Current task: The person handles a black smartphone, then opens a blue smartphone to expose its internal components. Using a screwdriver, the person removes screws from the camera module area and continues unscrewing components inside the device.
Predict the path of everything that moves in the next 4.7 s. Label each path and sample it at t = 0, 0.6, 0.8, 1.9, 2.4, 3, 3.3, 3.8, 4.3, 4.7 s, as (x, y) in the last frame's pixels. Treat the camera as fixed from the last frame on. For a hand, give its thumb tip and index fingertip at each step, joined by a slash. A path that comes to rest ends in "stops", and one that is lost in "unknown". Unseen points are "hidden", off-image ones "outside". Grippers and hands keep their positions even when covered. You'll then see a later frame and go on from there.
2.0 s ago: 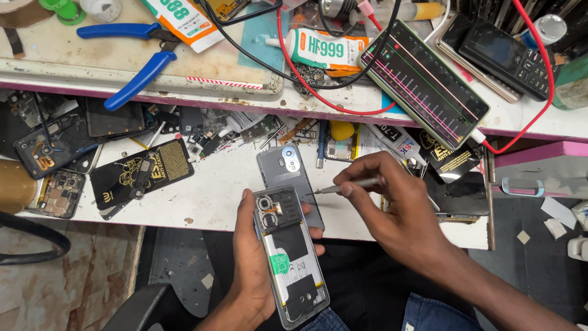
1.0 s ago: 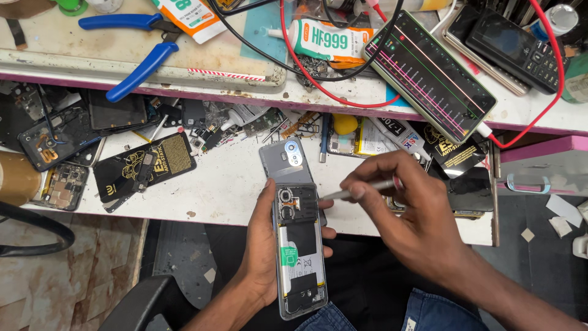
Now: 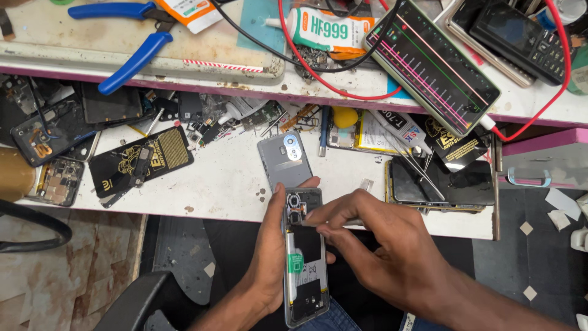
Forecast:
opened smartphone with exposed battery: (305, 257) (305, 261) (304, 262) (299, 258) (300, 251) (295, 244) (295, 240) (304, 249) (306, 253) (310, 255)
silver precision screwdriver: (338, 222) (336, 213) (336, 212) (354, 198) (345, 184) (350, 184) (359, 176) (356, 204) (350, 201) (349, 211)
left hand: (275, 190)/(318, 187) (274, 190)/(322, 190) (274, 190)/(320, 196) (263, 188)/(311, 195) (261, 182)/(318, 189) (260, 181)/(310, 187) (263, 180)/(307, 186) (270, 181)/(322, 193) (273, 184)/(332, 199) (276, 189)/(328, 198)
right hand: (325, 238)/(334, 226) (336, 220)/(327, 194) (341, 220)/(331, 194) (351, 200)/(355, 176) (340, 184)/(346, 171) (345, 186)/(349, 173) (362, 176)/(364, 163) (357, 204)/(359, 191) (353, 204)/(352, 191) (344, 210)/(356, 199)

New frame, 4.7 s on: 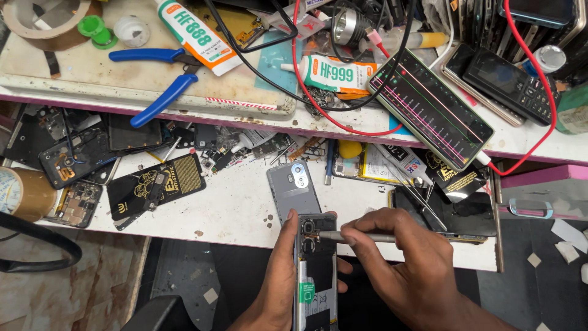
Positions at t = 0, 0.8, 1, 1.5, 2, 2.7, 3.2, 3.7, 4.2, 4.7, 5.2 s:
opened smartphone with exposed battery: (317, 279) (321, 284) (319, 284) (311, 277) (307, 281) (312, 290) (315, 285) (320, 292) (324, 298) (324, 298) (313, 291)
silver precision screwdriver: (356, 237) (358, 227) (358, 226) (410, 262) (404, 273) (388, 296) (414, 258) (401, 253) (383, 257) (370, 258) (336, 229)
left hand: (288, 214)/(335, 224) (293, 221)/(338, 237) (293, 218)/(339, 239) (290, 211)/(325, 232) (285, 215)/(322, 233) (293, 219)/(328, 240) (290, 218)/(334, 233) (297, 224)/(347, 245) (307, 228)/(357, 260) (303, 229)/(352, 257) (288, 219)/(338, 247)
right hand: (352, 236)/(363, 226) (358, 239)/(360, 213) (361, 235)/(357, 214) (380, 227)/(381, 200) (405, 253)/(400, 236) outside/(387, 298) (415, 259)/(437, 243) (398, 251)/(428, 248) (376, 258)/(402, 255) (356, 259)/(378, 253) (340, 240)/(337, 218)

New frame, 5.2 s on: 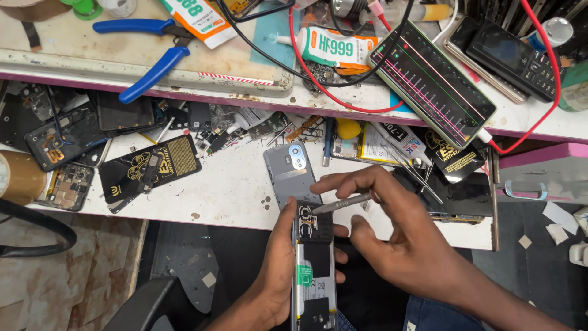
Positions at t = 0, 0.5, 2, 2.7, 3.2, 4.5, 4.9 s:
opened smartphone with exposed battery: (314, 268) (312, 266) (302, 251) (314, 261) (319, 272) stops
silver precision screwdriver: (338, 204) (340, 200) (357, 180) (359, 194) (356, 195) (358, 197) (359, 192)
left hand: (288, 198)/(338, 225) (285, 198)/(332, 218) (268, 187)/(317, 194) (289, 195)/(338, 199) (298, 202)/(348, 236) (302, 202)/(347, 215) (300, 200)/(343, 214)
right hand: (342, 216)/(339, 193) (344, 211)/(347, 191) (361, 179)/(363, 171) (354, 195)/(358, 180) (347, 207)/(355, 186) (364, 207)/(352, 176) (355, 197)/(357, 175)

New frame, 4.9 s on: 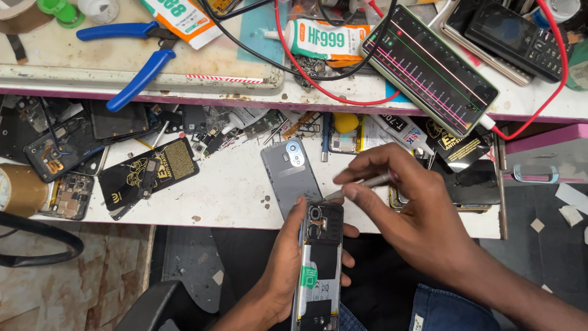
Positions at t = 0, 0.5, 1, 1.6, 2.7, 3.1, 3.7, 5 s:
opened smartphone with exposed battery: (320, 270) (313, 265) (313, 265) (311, 254) (314, 251) (316, 255) (376, 200) (336, 272)
silver precision screwdriver: (355, 188) (369, 181) (366, 181) (358, 177) (411, 144) (387, 267) (468, 183) (419, 213)
left hand: (298, 198)/(344, 209) (290, 193)/(335, 212) (290, 196)/(337, 213) (268, 190)/(323, 189) (273, 181)/(343, 182) (267, 186)/(344, 181) (254, 183)/(329, 184) (289, 221)/(357, 221)
right hand: (352, 193)/(352, 170) (366, 186)/(370, 162) (362, 186)/(366, 163) (349, 179)/(352, 164) (403, 163)/(402, 157) (376, 308)/(364, 270) (433, 192)/(427, 193) (419, 212)/(445, 190)

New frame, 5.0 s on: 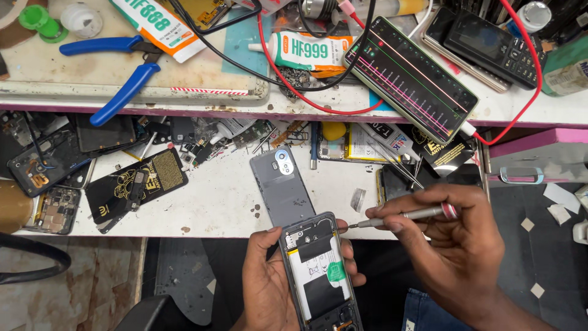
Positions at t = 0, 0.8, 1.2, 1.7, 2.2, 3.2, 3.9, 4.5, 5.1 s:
opened smartphone with exposed battery: (321, 279) (315, 275) (298, 265) (299, 267) (296, 268) (293, 268) (295, 263) stops
silver precision screwdriver: (400, 218) (379, 230) (334, 210) (341, 195) (338, 195) (342, 193) stops
left hand: (273, 228)/(342, 226) (268, 226)/(332, 219) (248, 215)/(312, 216) (253, 217)/(313, 214) (251, 212)/(308, 216) (250, 210)/(304, 217) (255, 208)/(306, 203) (255, 209)/(306, 199) (256, 209)/(307, 198)
right hand: (400, 217)/(424, 195) (364, 228)/(393, 218) (327, 227)/(335, 212) (330, 205)/(334, 189) (333, 200)/(343, 187) (337, 192)/(344, 180) (339, 193)/(341, 183) (347, 187)/(348, 177) (340, 191)/(349, 181)

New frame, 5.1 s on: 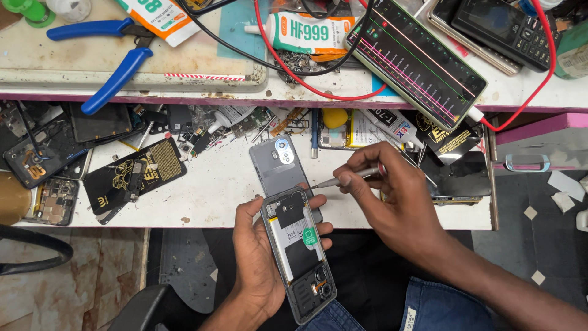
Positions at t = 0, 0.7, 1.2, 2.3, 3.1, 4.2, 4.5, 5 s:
silver precision screwdriver: (345, 178) (351, 180) (354, 174) (351, 174) (345, 178) (347, 187) (345, 193) (348, 182)
right hand: (343, 180)/(352, 170) (346, 189)/(352, 172) (351, 178)/(353, 156) (353, 185)/(351, 158) (341, 178)/(343, 164) (343, 187)/(350, 176) (337, 203)/(339, 192) (344, 192)/(339, 169)

